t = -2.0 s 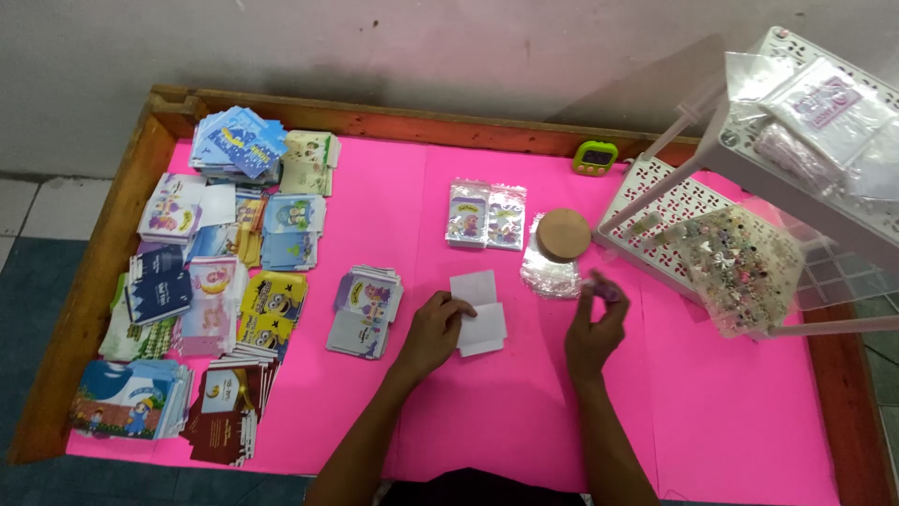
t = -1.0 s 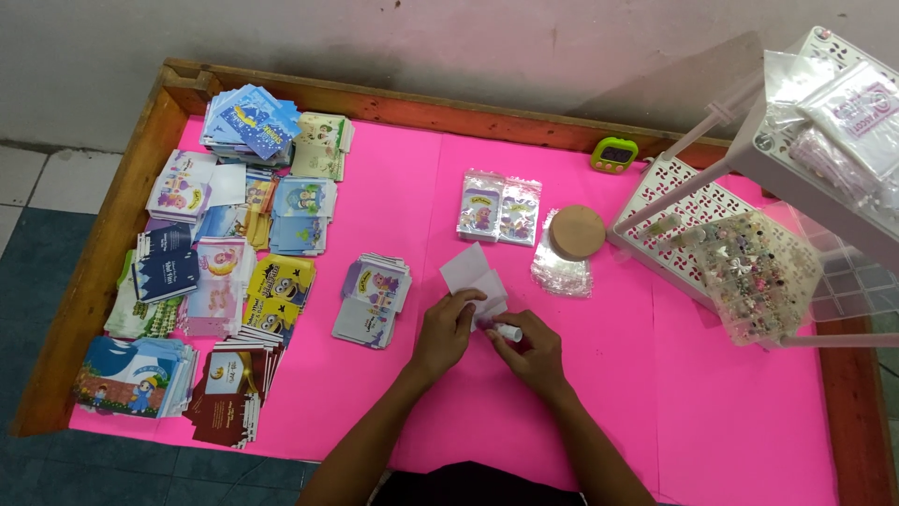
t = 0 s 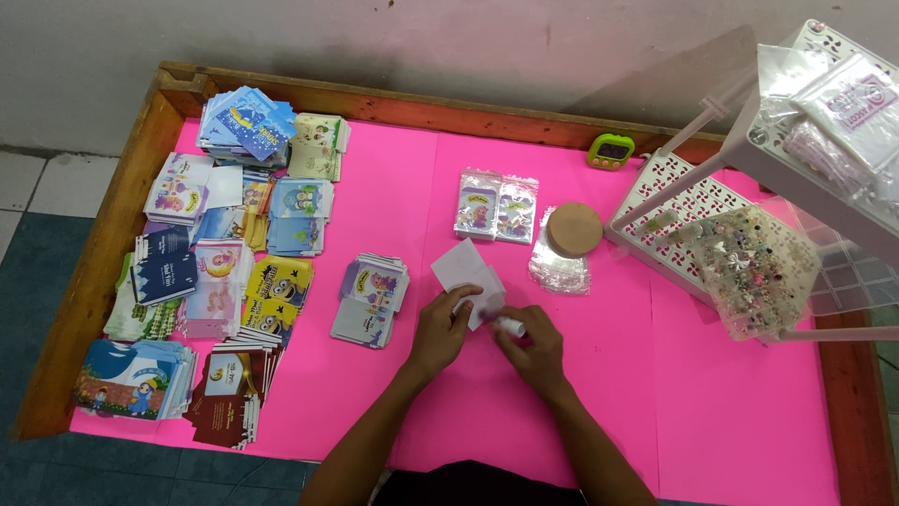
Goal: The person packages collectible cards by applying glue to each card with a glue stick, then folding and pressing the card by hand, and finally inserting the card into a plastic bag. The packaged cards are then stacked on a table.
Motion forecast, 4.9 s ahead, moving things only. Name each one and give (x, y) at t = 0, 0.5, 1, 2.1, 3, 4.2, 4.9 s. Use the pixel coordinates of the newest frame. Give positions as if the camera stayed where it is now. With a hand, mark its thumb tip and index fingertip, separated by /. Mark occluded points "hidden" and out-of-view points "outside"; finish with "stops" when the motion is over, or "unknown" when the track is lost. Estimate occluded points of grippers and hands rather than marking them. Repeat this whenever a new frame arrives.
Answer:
small card envelope, purple cartoon print with white inside: (468, 281) (468, 283) (469, 283) (489, 303) (488, 302) (474, 286) (474, 285)
purple and white glue stick: (506, 323) (514, 315) (518, 313) (528, 308) (530, 314) (512, 322) (501, 334)
left hand: (467, 302)/(482, 290) (469, 303)/(484, 291) (469, 303)/(484, 291) (481, 320)/(499, 310) (478, 320)/(496, 310) (473, 307)/(488, 292) (475, 307)/(488, 292)
right hand: (490, 324)/(496, 311) (505, 313)/(511, 305) (509, 311)/(513, 303) (521, 305)/(527, 303) (523, 307)/(528, 309) (504, 317)/(508, 315) (488, 328)/(491, 324)

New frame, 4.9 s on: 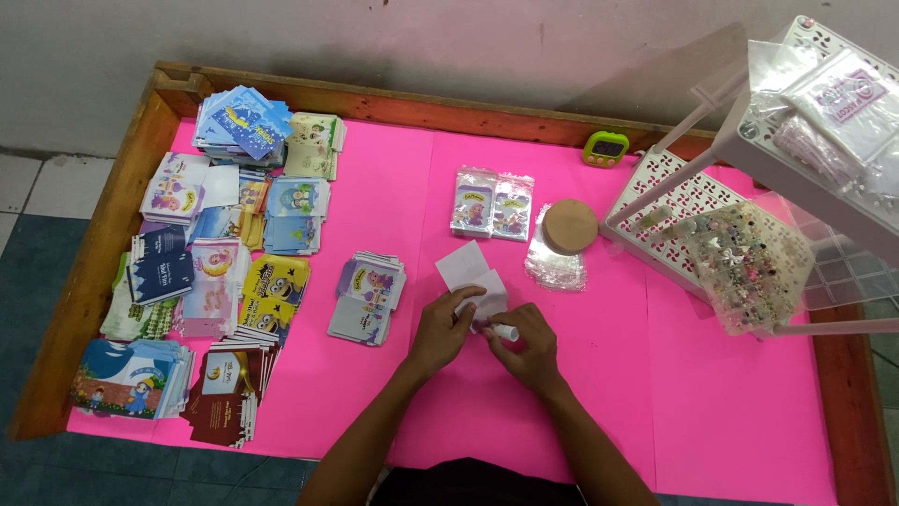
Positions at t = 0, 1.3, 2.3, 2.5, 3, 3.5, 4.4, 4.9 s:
small card envelope, purple cartoon print with white inside: (472, 282) (492, 296) (484, 288) (487, 294) (484, 310) stops
purple and white glue stick: (499, 330) (584, 278) (612, 282) stops
left hand: (473, 304)/(486, 289) (487, 325)/(496, 313) (483, 329)/(477, 322) (485, 326)/(484, 325) (471, 346)/(474, 340) (467, 347)/(473, 342) (462, 346)/(473, 343) (456, 348)/(469, 332)
right hand: (486, 325)/(489, 321) (581, 285)/(600, 280) (623, 303)/(671, 301) (554, 311)/(558, 303) (497, 348)/(501, 332) (483, 349)/(491, 354) (503, 347)/(513, 354) (484, 351)/(492, 357)

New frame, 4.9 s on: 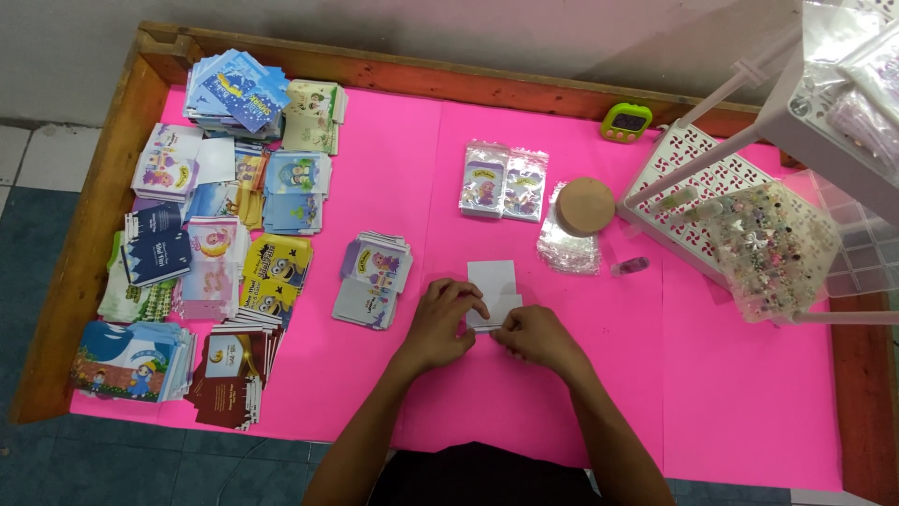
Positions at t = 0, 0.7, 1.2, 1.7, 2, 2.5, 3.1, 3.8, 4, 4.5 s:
small card envelope, purple cartoon print with white inside: (494, 295) (496, 299) (495, 308) (491, 310) (492, 310) (486, 309) (487, 309) (482, 309) stops
left hand: (470, 334)/(483, 318) (472, 339)/(493, 308) (507, 342)/(497, 324) (508, 334)/(506, 302) (511, 333)/(502, 302) stops
right hand: (498, 337)/(506, 343) (509, 334)/(518, 343) (516, 313)/(525, 293) (526, 319)/(523, 291) (518, 297)/(525, 294) (501, 296)/(512, 310) (531, 307)/(538, 319) (520, 308)/(528, 322) (531, 309)/(537, 324) (519, 303)/(526, 315)

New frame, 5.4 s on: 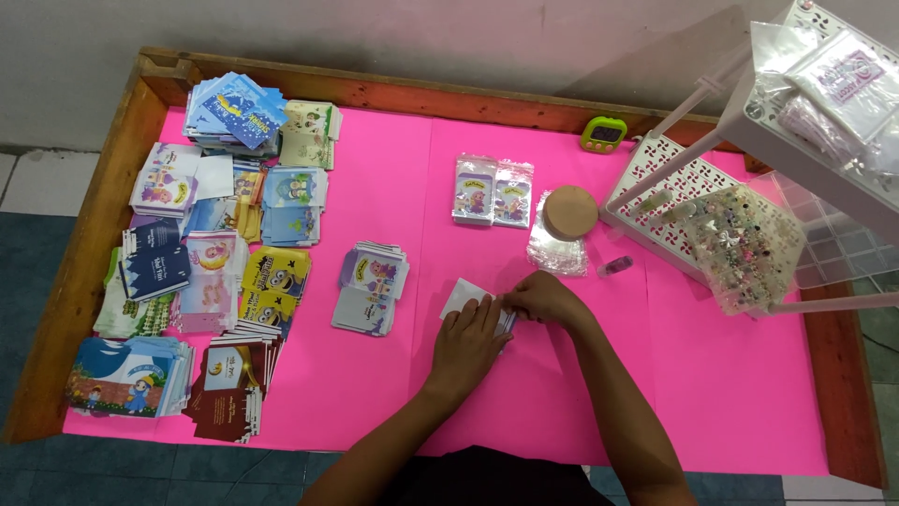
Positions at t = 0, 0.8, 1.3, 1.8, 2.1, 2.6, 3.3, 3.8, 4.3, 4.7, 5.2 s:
left hand: (511, 333)/(499, 302) (510, 334)/(500, 308) (493, 321)/(494, 307) (481, 307)/(480, 285) (474, 304)/(474, 292) (475, 313)/(477, 298) (481, 320)/(477, 303) (488, 331)/(482, 297) (488, 328)/(478, 307) stops
right hand: (505, 301)/(512, 314) (519, 323)/(523, 325) (507, 307)/(507, 285) (521, 297)/(521, 278) (504, 335)/(499, 319) (494, 297)/(501, 308) (488, 292)/(497, 310) (489, 299)/(497, 313) (486, 299)/(496, 311) (508, 306)/(519, 320) (513, 300)/(522, 316)

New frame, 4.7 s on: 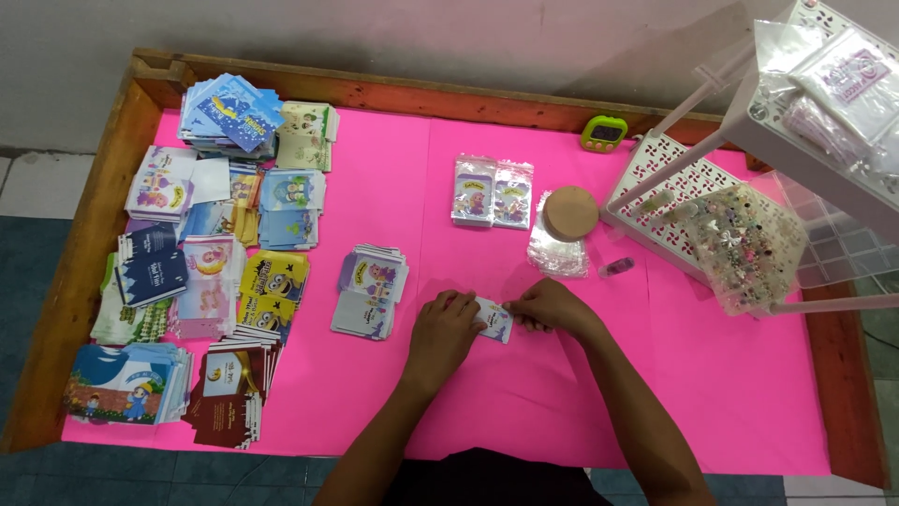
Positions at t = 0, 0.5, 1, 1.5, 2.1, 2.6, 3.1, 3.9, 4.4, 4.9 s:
small card envelope, purple cartoon print with white inside: (489, 319) (492, 319) (493, 320) (494, 320) (501, 306) (498, 324) (497, 323) (499, 321) stops
left hand: (484, 324)/(476, 310) (485, 325)/(479, 308) (485, 322)/(484, 297) (485, 322)/(484, 294) (482, 307)/(481, 294) (485, 320)/(484, 310) (487, 322)/(487, 304) (490, 322)/(488, 304) (489, 322)/(494, 303) (505, 335)/(500, 323)
right hand: (509, 309)/(520, 323) (514, 303)/(522, 319) (518, 312)/(531, 329) (502, 332)/(513, 314) (521, 319)/(516, 312) (503, 305)/(511, 322) (501, 307)/(512, 321) (503, 306)/(513, 322) (522, 319)/(530, 330) (522, 310)/(524, 298)

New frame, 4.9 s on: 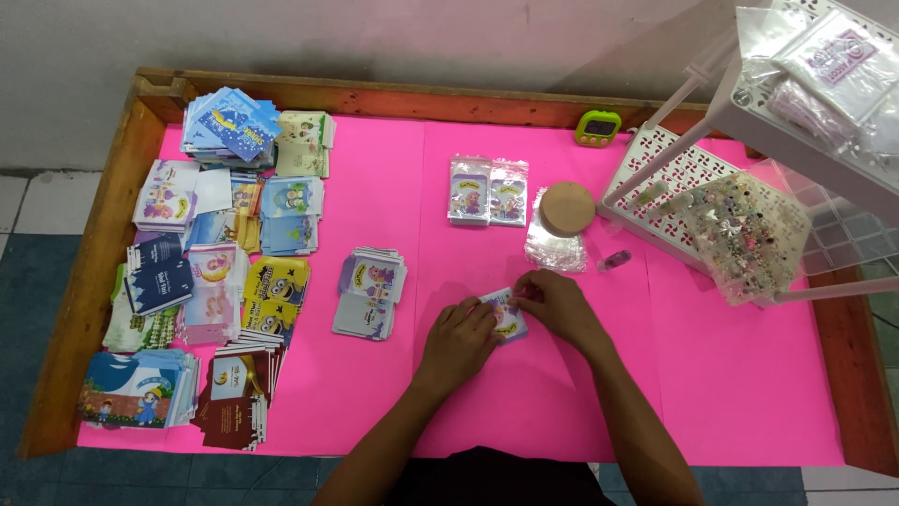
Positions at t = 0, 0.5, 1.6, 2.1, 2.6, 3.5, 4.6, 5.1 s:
small card envelope, purple cartoon print with white inside: (499, 316) (501, 317) (498, 313) (495, 322) (490, 335) (472, 313) (498, 289) (490, 288)
left hand: (498, 332)/(493, 320) (506, 333)/(496, 298) (509, 338)/(487, 295) (508, 332)/(486, 291) (480, 311)/(478, 312) (451, 289)/(457, 296) (483, 304)/(480, 304) (476, 303)/(472, 301)
right hand: (515, 307)/(517, 294) (514, 311)/(528, 303) (492, 323)/(510, 299) (502, 314)/(501, 307) (492, 318)/(487, 316) (520, 314)/(515, 324) (492, 310)/(504, 286) (531, 286)/(549, 267)

